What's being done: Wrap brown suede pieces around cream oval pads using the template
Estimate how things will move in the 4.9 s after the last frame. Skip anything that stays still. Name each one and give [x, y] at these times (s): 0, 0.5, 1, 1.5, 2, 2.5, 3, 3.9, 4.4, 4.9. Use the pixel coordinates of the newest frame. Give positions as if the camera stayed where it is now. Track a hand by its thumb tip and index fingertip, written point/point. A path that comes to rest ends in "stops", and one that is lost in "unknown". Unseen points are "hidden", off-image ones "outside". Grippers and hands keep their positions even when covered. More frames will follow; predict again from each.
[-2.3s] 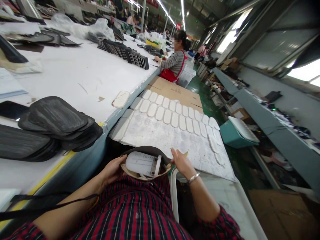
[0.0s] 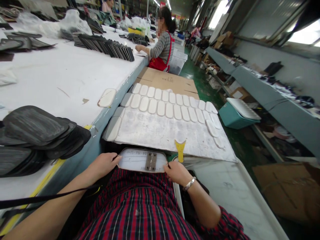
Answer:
right hand: [165, 165]/[169, 171] [167, 162]/[166, 169] [160, 169]/[160, 168] [167, 162]/[167, 167] [168, 162]/[168, 171] [167, 159]/[166, 169] stops

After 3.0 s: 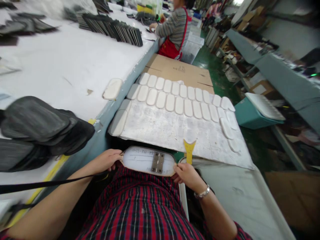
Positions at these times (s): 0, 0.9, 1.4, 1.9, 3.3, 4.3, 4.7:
left hand: [122, 157]/[120, 162] [120, 157]/[119, 162] [125, 155]/[117, 163] [125, 153]/[117, 160] [127, 159]/[119, 162] [125, 157]/[119, 164] [131, 149]/[127, 155]

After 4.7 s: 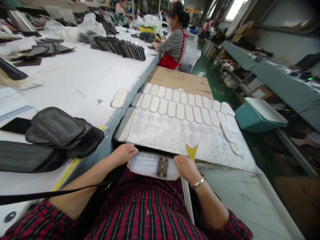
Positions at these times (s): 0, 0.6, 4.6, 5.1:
small cream oval pad: [130, 113] [130, 113] [141, 123] [138, 130]
left hand: [139, 152]/[135, 158] [135, 166]/[127, 175] [142, 118]/[134, 118] [140, 122]/[140, 121]
right hand: [175, 158]/[174, 162] [173, 174]/[177, 186] unknown

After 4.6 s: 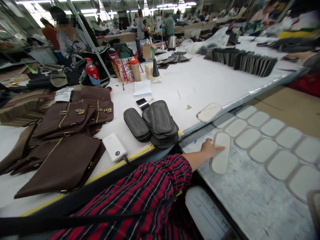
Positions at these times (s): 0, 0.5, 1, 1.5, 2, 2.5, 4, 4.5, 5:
brown leather bag body: hidden hidden [199, 238] [199, 238] [199, 238] [201, 239] hidden outside outside
white oval template with metal hinge: [207, 215] [207, 215] [207, 215] [207, 215] [207, 215] [208, 222] hidden [216, 233] [213, 236]
small cream oval pad: [221, 153] [209, 156] [211, 153] stops
left hand: [227, 149]/[214, 140] [218, 150]/[219, 148] [232, 155]/[232, 164] [251, 204]/[249, 203] [258, 205]/[249, 206] [193, 190]/[196, 188] unknown

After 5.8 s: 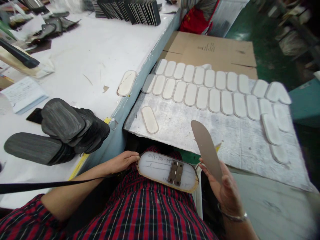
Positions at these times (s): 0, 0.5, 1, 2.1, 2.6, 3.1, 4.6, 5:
brown leather bag body: [166, 186] [164, 192] [161, 185] [159, 184] [163, 186] [160, 181] [159, 178] [157, 179]
white oval template with metal hinge: [167, 172] [162, 159] [161, 154] hidden hidden hidden hidden hidden
large cream oval pad with brown backing: [206, 151] [166, 180] [163, 172] [161, 170] [164, 171] [162, 170] [161, 168] [160, 168]
left hand: [141, 156]/[135, 165] [141, 159]/[133, 164] [142, 166]/[134, 166] [142, 164]/[136, 165] [153, 182]/[163, 180] [173, 190]/[187, 183] [178, 204]/[189, 178] [177, 204]/[188, 180]
right hand: [226, 176]/[213, 156] [182, 202]/[184, 170] [175, 191]/[177, 166] [169, 185]/[175, 163] [169, 186]/[176, 160] [204, 178]/[210, 153] [195, 179]/[194, 177] [189, 175]/[193, 180]

